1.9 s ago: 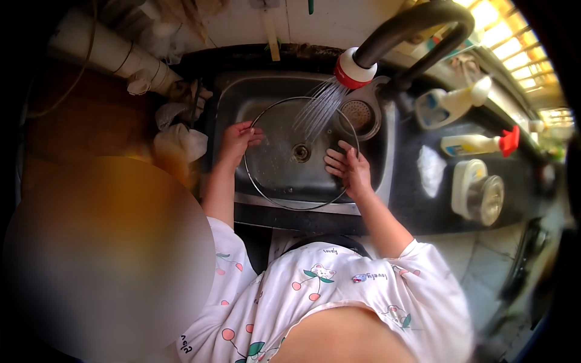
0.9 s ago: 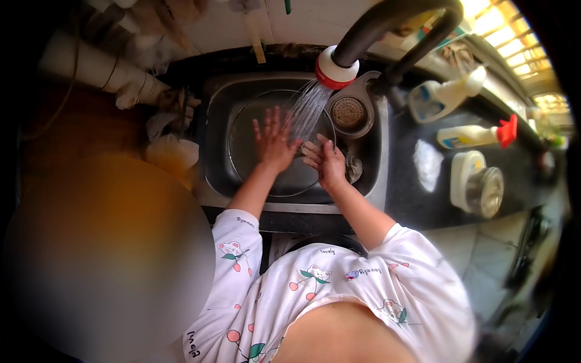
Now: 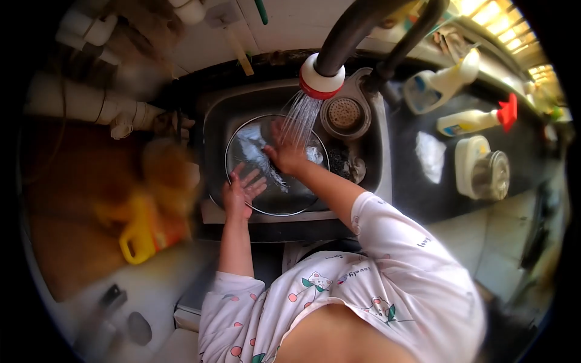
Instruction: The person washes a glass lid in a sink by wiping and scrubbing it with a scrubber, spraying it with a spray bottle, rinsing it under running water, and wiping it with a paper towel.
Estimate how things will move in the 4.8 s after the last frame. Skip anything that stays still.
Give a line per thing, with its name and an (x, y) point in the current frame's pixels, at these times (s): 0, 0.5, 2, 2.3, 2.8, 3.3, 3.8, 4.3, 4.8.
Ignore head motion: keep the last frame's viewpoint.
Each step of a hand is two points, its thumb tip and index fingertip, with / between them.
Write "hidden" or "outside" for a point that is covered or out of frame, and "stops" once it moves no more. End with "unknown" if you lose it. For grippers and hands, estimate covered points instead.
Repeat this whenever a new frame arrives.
round glass lid with metal rim and knob: (276, 165) (267, 163) (296, 133) (281, 153) (264, 159) (267, 163) (266, 171) (279, 176) (304, 182)
left hand: (230, 169)/(244, 164) (234, 170)/(237, 163) (288, 151)/(267, 135) (235, 130)/(240, 132) (211, 164)/(225, 150) (216, 176)/(224, 158) (219, 182)/(222, 166) (234, 193)/(235, 174) (256, 212)/(253, 185)
right hand: (266, 150)/(277, 125) (250, 162)/(257, 135) (348, 117)/(326, 113) (333, 124)/(311, 125) (291, 148)/(300, 130) (282, 181)/(294, 159) (342, 106)/(357, 93) (351, 131)/(355, 120) (368, 126)/(395, 103)

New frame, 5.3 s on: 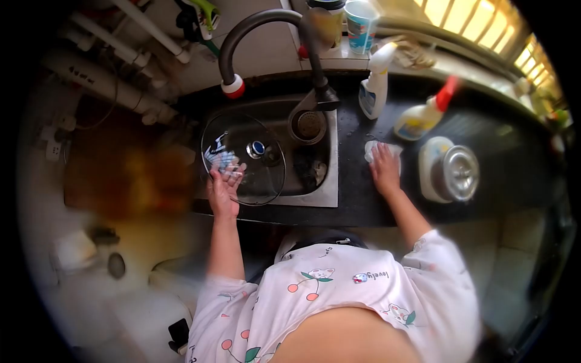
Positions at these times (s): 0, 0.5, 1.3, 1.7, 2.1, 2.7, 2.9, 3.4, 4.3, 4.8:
round glass lid with metal rim and knob: (245, 158) (235, 154) (191, 144) (195, 135) (206, 150) (219, 160) (227, 157) (214, 136) (212, 148) (236, 167)
white paper towel: (377, 152) (208, 176) (231, 116) (193, 164) (248, 118) (212, 119) (241, 117) (260, 146) (257, 176) (284, 151)
left hand: (210, 170)/(220, 157) (201, 174)/(210, 161) (155, 161)/(171, 143) (156, 160)/(170, 142) (156, 163)/(173, 149) (179, 142)/(201, 142) (182, 141)/(203, 141) (169, 147)/(183, 137) (234, 199)/(226, 163) (189, 175)/(202, 177)
right hand: (373, 165)/(375, 148) (212, 205)/(199, 177) (234, 124)/(233, 108) (196, 188)/(182, 167) (246, 122)/(245, 114) (202, 121)/(210, 118) (228, 112)/(235, 117) (263, 127)/(255, 134) (266, 162)/(252, 170) (286, 141)/(279, 150)

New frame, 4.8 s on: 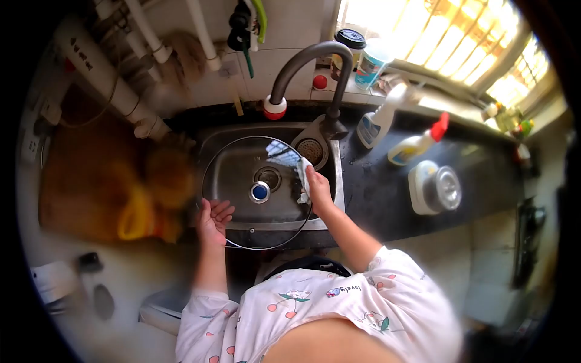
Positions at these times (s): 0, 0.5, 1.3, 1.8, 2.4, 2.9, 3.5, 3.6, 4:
round glass lid with metal rim and knob: (258, 192) (254, 177) (251, 208) (251, 197) (234, 183) (251, 186) (251, 185) (255, 187) (256, 188)
white paper towel: (303, 177) (299, 192) (268, 233) (291, 161) (230, 217) (224, 201) (278, 178) (255, 193) (263, 208)
left hand: (202, 200)/(216, 202) (197, 200)/(212, 197) (201, 196)/(222, 195) (201, 203)/(216, 185) (184, 196)/(200, 175) (200, 195)/(215, 176) (199, 192)/(215, 172) (205, 193)/(220, 174) (205, 196)/(219, 175)
right hand: (310, 167)/(299, 176) (307, 184)/(296, 187) (279, 234)/(273, 228) (277, 174)/(296, 146) (251, 242)/(231, 241) (235, 231)/(226, 225) (284, 201)/(277, 194) (278, 205)/(270, 197) (277, 227)/(268, 219)

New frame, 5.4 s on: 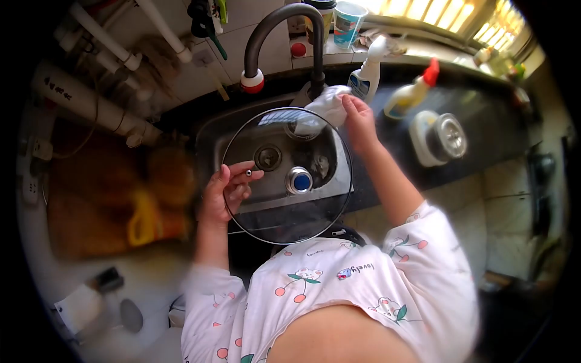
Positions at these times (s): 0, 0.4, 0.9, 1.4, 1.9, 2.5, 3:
round glass lid with metal rim and knob: (287, 176) (275, 156) (270, 157) (266, 161) (253, 151) (250, 158) (294, 183)
white paper towel: (325, 108) (301, 117) (287, 121) (299, 116) (270, 188) (301, 149) (395, 214)
left hand: (220, 165)/(249, 163) (223, 166)/(249, 158) (218, 167)/(243, 159) (202, 173)/(227, 162) (192, 180)/(211, 163) (186, 189)/(201, 173) (227, 213)/(247, 194)
right hand: (345, 94)/(335, 95) (290, 139)/(291, 132) (286, 143)/(283, 137) (309, 133)/(303, 122) (288, 204)/(277, 198) (303, 158)/(299, 151) (402, 216)/(396, 212)

